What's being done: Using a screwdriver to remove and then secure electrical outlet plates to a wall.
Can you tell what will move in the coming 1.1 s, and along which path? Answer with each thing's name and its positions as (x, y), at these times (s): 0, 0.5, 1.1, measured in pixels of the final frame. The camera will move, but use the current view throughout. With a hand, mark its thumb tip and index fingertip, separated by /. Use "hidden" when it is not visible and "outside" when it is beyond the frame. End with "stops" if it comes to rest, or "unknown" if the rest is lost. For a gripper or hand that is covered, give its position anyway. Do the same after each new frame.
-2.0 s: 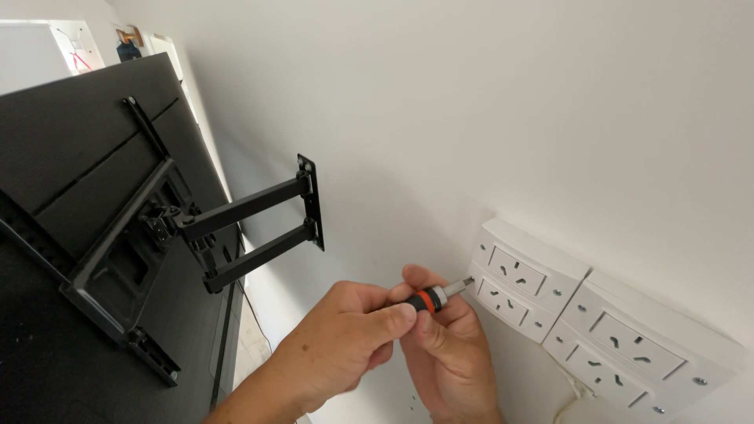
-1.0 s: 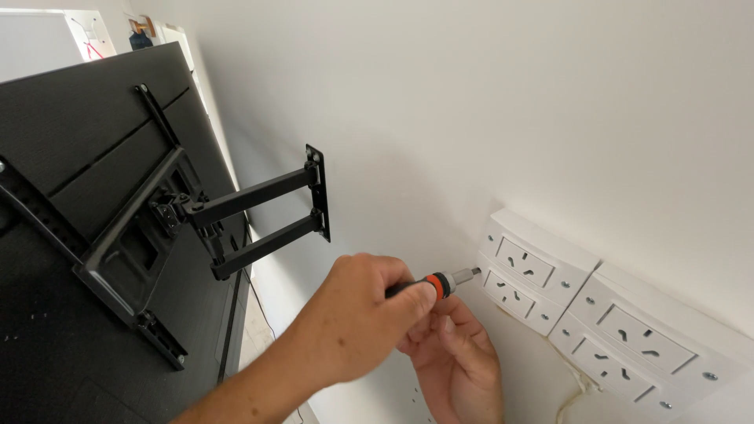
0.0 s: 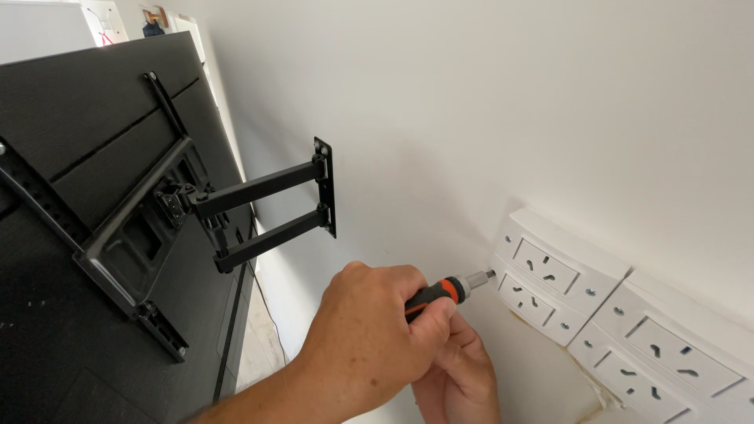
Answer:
black and orange screwdriver: (447, 291) (449, 294) (462, 271)
left hand: (439, 304)/(394, 333) (446, 312)/(400, 328) (450, 284)/(418, 320)
right hand: (431, 330)/(406, 316) (425, 339)/(399, 333) (454, 370)/(442, 370)

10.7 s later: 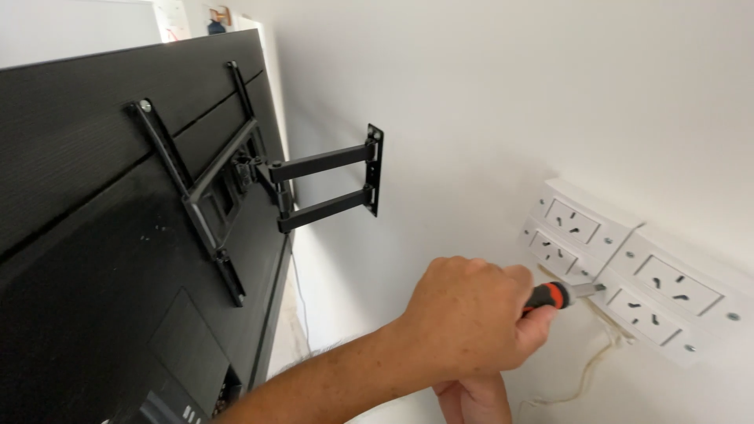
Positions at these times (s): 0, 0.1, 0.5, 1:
black and orange screwdriver: (551, 296) (536, 299) (500, 358) outside
left hand: (545, 314)/(500, 311) (523, 313)/(482, 319) (475, 373)/(484, 359) (568, 384)/(559, 371)

